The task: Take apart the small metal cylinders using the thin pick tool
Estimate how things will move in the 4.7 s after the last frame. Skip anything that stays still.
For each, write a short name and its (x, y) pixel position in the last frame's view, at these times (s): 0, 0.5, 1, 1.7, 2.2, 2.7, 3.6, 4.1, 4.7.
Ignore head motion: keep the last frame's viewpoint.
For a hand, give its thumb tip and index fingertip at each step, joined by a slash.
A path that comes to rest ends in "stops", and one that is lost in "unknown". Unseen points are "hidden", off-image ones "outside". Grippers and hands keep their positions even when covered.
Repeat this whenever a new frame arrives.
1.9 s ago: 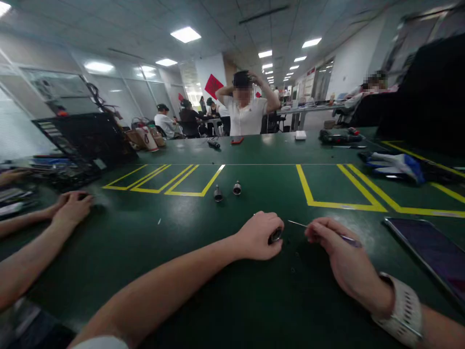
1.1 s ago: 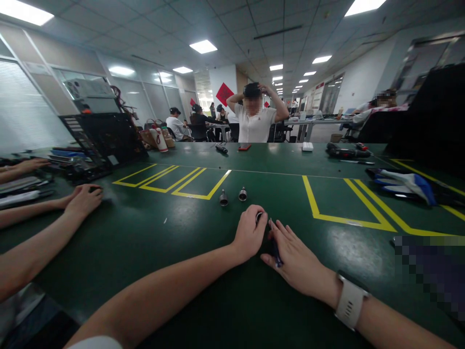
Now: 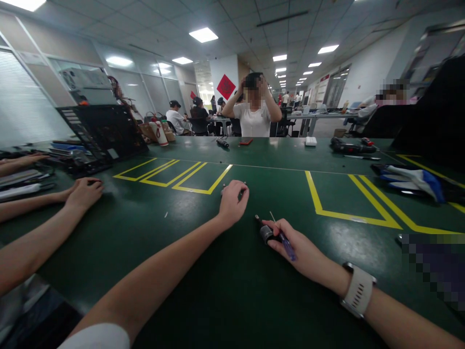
thin pick tool with purple handle: (285, 241) (276, 267) (262, 289) (318, 241) (334, 253) (302, 267) (287, 230) (343, 205) (347, 200)
small metal cylinder with stem: (265, 233) (258, 253) (246, 264) (270, 266) (272, 264) (277, 259) (282, 218) (335, 209) (337, 203)
left hand: (246, 190)/(247, 193) (232, 187)/(232, 186) (234, 187)/(234, 185) (275, 240)/(276, 232) (283, 288)/(286, 257) (276, 251)/(279, 225) (224, 185)/(226, 183) (230, 195)/(232, 192) (308, 254)/(302, 221)
right hand: (273, 244)/(276, 239) (273, 274)/(268, 272) (263, 291)/(252, 294) (299, 235)/(291, 240) (317, 244)/(307, 246) (288, 265)/(280, 256) (284, 229)/(278, 230) (335, 207)/(334, 212) (338, 196)/(332, 197)

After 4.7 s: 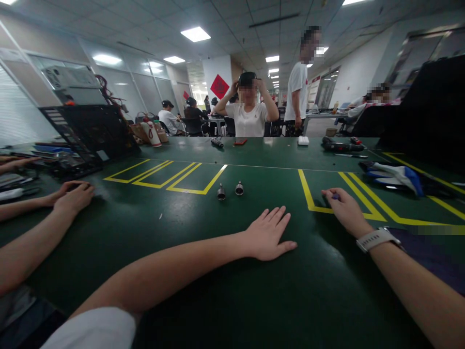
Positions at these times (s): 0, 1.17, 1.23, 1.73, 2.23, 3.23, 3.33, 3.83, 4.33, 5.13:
thin pick tool with purple handle: (335, 196) (322, 195) (324, 193) (335, 189) (334, 197) (332, 219) (340, 222) (309, 262) (301, 259) (299, 245)
small metal cylinder with stem: (239, 189) hidden hidden hidden (256, 192) (263, 225) (263, 229) (263, 236) (265, 241) (266, 240)
left hand: (299, 248)/(294, 217) (264, 174)/(261, 167) (254, 172)/(252, 168) (247, 188)/(244, 188) (259, 185)/(261, 189) (272, 238)/(270, 222) (274, 245)/(270, 226) (277, 250)/(270, 240) stops
right hand: (327, 193)/(322, 194) (313, 200)/(311, 197) (316, 198)/(314, 196) (325, 188)/(327, 187) unknown

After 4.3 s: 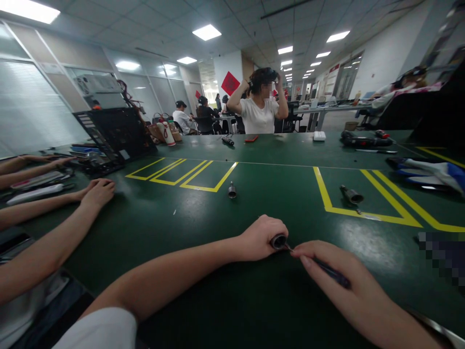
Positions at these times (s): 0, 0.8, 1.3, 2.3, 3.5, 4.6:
thin pick tool with purple handle: (320, 265) (317, 249) (323, 252) (315, 249) (314, 249) (313, 254)
small metal cylinder with stem: (279, 241) (279, 241) (281, 243) (277, 238) (276, 233) (271, 233)
left hand: (289, 250)/(283, 244) (290, 250)/(284, 245) (289, 250)/(285, 244) (289, 248)/(284, 242) (287, 242)/(282, 237) (281, 239)/(277, 236)
right hand: (303, 259)/(291, 258) (315, 242)/(300, 247) (311, 249)/(299, 253) (315, 241)/(302, 246) (314, 240)/(299, 242) (302, 251)/(290, 245)

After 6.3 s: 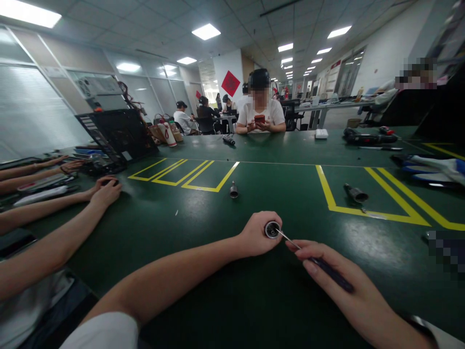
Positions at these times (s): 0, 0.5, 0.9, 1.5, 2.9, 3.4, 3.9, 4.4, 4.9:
thin pick tool with purple handle: (315, 260) (317, 266) (321, 269) (322, 220) (313, 219) (310, 219) (310, 217) (313, 218) (309, 218)
small metal cylinder with stem: (272, 230) (272, 231) (276, 234) (276, 205) stops
left hand: (283, 236)/(278, 233) (288, 237)/(279, 235) (285, 238)/(281, 236) (277, 208)/(279, 207) (277, 209)/(279, 208) (279, 210)/(280, 207) (285, 215)/(284, 212) (283, 213)/(282, 208) (276, 210)/(280, 209)
right hand: (305, 265)/(293, 259) (306, 271)/(293, 261) (312, 269)/(299, 265) (312, 215)/(306, 215) (305, 209)/(299, 219) (304, 210)/(299, 220) (301, 211)/(297, 219) (309, 209)/(301, 217) (300, 210)/(292, 218)

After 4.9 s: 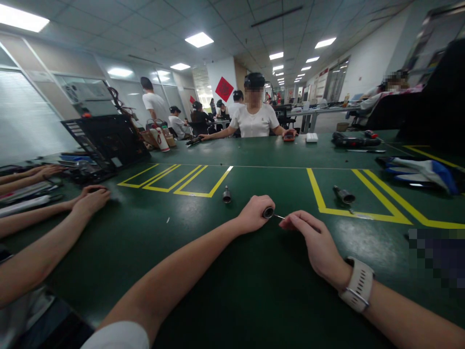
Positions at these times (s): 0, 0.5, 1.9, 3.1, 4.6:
thin pick tool with purple handle: (299, 222) (302, 223) (300, 224) (305, 224) (324, 190)
small metal cylinder with stem: (268, 211) (268, 211) (270, 212) (268, 212) (270, 222)
left hand: (269, 215)/(272, 214) (268, 214)/(272, 212) (269, 215)/(273, 215) (270, 216)/(274, 214) (277, 240)/(279, 223)
right hand: (290, 215)/(283, 223) (296, 214)/(289, 224) (289, 215)/(281, 223) (295, 215)/(294, 226) (313, 190)/(310, 189)

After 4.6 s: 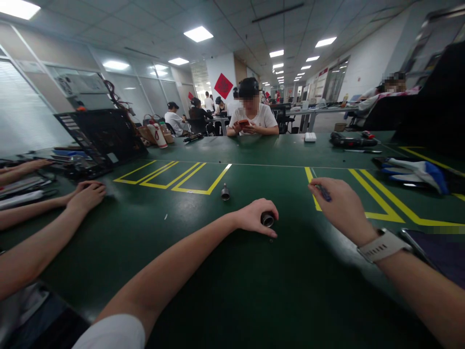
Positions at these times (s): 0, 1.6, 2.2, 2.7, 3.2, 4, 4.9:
thin pick tool with purple handle: (321, 188) (360, 180) (371, 179) (381, 178) (378, 177) (290, 234) (307, 238)
small metal cylinder with stem: hidden (350, 182) (351, 181) hidden hidden (376, 187) (376, 187)
small metal cylinder with stem: (267, 219) (272, 225) (333, 206) (337, 202) (343, 197) stops
small metal cylinder with stem: (225, 193) (225, 193) (225, 193) (225, 193) (225, 193) (220, 198) (272, 221)
left hand: (275, 237)/(277, 220) (281, 254)/(286, 230) (344, 215)/(337, 210) (366, 214)/(357, 208) (342, 190)/(337, 187) (215, 203)/(231, 199) (285, 227)/(279, 224)
right hand: (311, 188)/(308, 187) (355, 181)/(355, 187) (358, 181)/(355, 186) (367, 183)/(369, 187) (369, 182)/(366, 186) (290, 226)/(284, 237) (296, 232)/(295, 244)

